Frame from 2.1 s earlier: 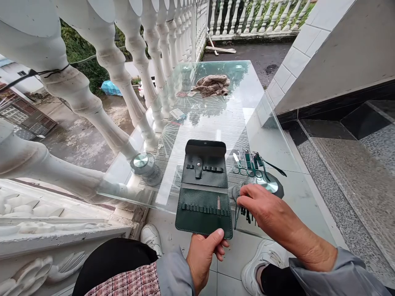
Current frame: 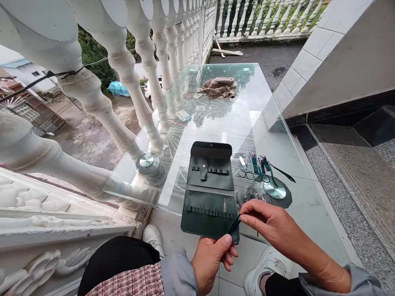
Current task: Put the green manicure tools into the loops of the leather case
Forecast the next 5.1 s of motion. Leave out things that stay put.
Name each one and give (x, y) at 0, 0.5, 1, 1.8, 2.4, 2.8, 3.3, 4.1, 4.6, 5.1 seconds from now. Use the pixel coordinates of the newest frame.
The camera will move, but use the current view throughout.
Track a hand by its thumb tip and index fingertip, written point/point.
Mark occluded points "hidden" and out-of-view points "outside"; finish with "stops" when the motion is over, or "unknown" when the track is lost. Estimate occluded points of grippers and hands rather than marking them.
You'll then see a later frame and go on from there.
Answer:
green tweezers: (234, 224) (220, 201) (194, 195) (192, 206) (197, 201) (194, 204) (196, 204) (199, 200) (198, 202) (196, 207)
left hand: (231, 234)/(235, 247) (219, 231)/(224, 237) (204, 222)/(217, 247) (205, 224)/(219, 250) (206, 224)/(220, 249) (207, 225)/(218, 244) (208, 225)/(220, 248) stops
right hand: (242, 215)/(243, 220) (227, 187)/(228, 187) (197, 183)/(197, 182) (193, 191)/(192, 195) (197, 181)/(199, 184) (194, 191)/(188, 193) (195, 193)/(194, 196) (201, 185)/(199, 183) (202, 191)/(195, 190) (195, 192)/(194, 196)

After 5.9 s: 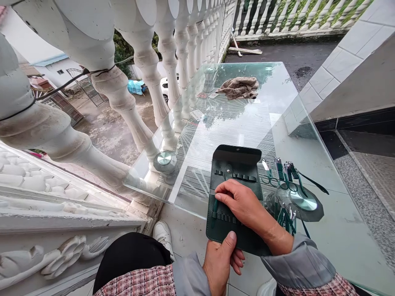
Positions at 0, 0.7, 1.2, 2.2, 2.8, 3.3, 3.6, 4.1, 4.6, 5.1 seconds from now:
slim green manicure pick: hidden hidden hidden hidden hidden hidden (313, 228) (322, 220) (318, 222) (345, 222)
left hand: (233, 230)/(241, 252) (232, 230)/(241, 253) (229, 229)/(241, 254) (262, 241)/(262, 254) (302, 274)/(288, 273) (330, 289)/(307, 284) (334, 289)/(312, 285) (328, 290)/(304, 286) (322, 285)/(303, 285) (318, 286)/(301, 285)
right hand: (218, 193)/(216, 196) (214, 195)/(210, 199) (217, 189)/(209, 193) (310, 207)/(306, 207) (305, 221)/(300, 221) (336, 220)/(336, 228) (320, 219)/(317, 220) (336, 222)/(329, 228) (335, 226)/(332, 235) (353, 219)/(364, 214)

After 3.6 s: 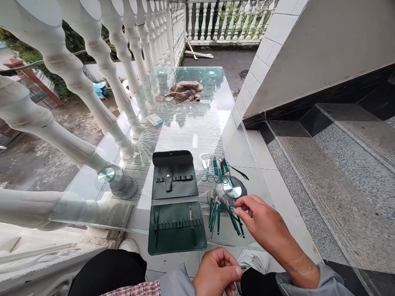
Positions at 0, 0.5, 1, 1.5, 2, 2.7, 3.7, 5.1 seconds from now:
slim green manicure pick: (238, 216) (244, 207) (241, 209) (261, 203) (268, 206) (201, 209) (198, 219) (198, 222)
left hand: (245, 270)/(236, 270) (241, 272)/(231, 273) (238, 269)/(229, 272) (235, 271)/(228, 273) (236, 272)/(228, 274) (201, 244)/(212, 258) (202, 244)/(212, 258) (198, 238)/(214, 257)
right hand: (238, 208)/(238, 210) (248, 208)/(246, 214) (248, 212)/(247, 220) (261, 201)/(270, 194) (263, 195)/(260, 182) (200, 194)/(200, 188) (199, 207)/(195, 212) (231, 205)/(233, 211)

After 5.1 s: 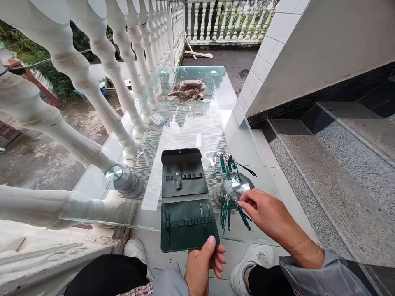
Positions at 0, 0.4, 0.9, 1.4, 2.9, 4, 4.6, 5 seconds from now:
slim green steel-tipped manicure tool: (243, 209) (246, 203) (245, 200) (236, 206) (208, 207) (210, 207) (212, 214) (212, 215)
left hand: (211, 234)/(226, 253) (214, 236)/(225, 252) (216, 236)/(225, 251) (215, 236)/(224, 251) (212, 239)/(224, 255) (216, 243)/(225, 256) stops
right hand: (242, 201)/(243, 207) (248, 201)/(245, 205) (247, 200)/(249, 207) (230, 190)/(233, 191) (203, 191)/(208, 192) (204, 197)/(208, 188) (208, 200)/(204, 192) (207, 207)/(199, 196)

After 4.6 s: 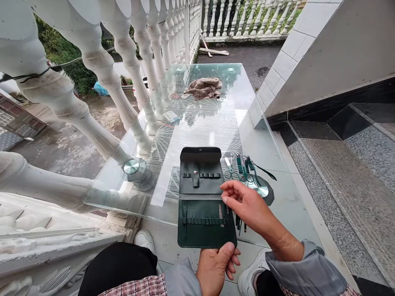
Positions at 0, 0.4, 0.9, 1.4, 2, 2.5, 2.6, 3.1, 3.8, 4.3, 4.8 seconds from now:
green flat-tipped cuticle pusher: hidden hidden hidden hidden hidden hidden (258, 213) (253, 206) (246, 196) (228, 201) (217, 202)
left hand: (231, 240)/(239, 256) (231, 240)/(238, 255) (237, 247)/(238, 255) (230, 237)/(239, 255) (230, 236)/(239, 253) (234, 239)/(237, 252) (234, 240)/(237, 252) (237, 243)/(237, 252) (236, 245)/(238, 255) (223, 238)/(234, 254) (219, 237)/(230, 254)
right hand: (224, 198)/(220, 190) (223, 204)/(214, 193) (224, 204)/(215, 197) (259, 188)/(257, 184) (250, 207)/(248, 211) (255, 205)/(251, 208) (264, 199)/(261, 200) (256, 209)/(260, 212) (249, 202)/(247, 198) (226, 198)/(229, 203) (216, 197)/(218, 203)

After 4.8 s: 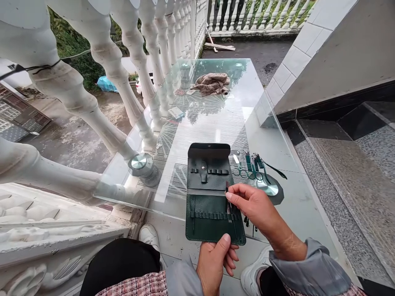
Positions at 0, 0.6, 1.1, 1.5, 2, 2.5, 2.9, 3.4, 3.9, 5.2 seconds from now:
green flat-tipped cuticle pusher: (227, 198) (226, 201) (226, 205) (229, 211) (227, 212) (229, 216) stops
left hand: (229, 233)/(238, 250) (228, 232)/(238, 252) (228, 232)/(238, 252) (231, 235)/(239, 253) (229, 233)/(237, 251) (230, 231)/(231, 242) (231, 231)/(231, 239) (233, 232)/(232, 239) (237, 233)/(234, 243) (250, 247)/(241, 246)
right hand: (226, 194)/(228, 199) (227, 199)/(231, 204) (227, 204)/(232, 210) (225, 195)/(228, 202) (228, 200)/(230, 207) (242, 187)/(238, 185) (252, 191)/(247, 190) (255, 191)/(249, 189) (274, 197)/(272, 201) (285, 197)/(282, 200)

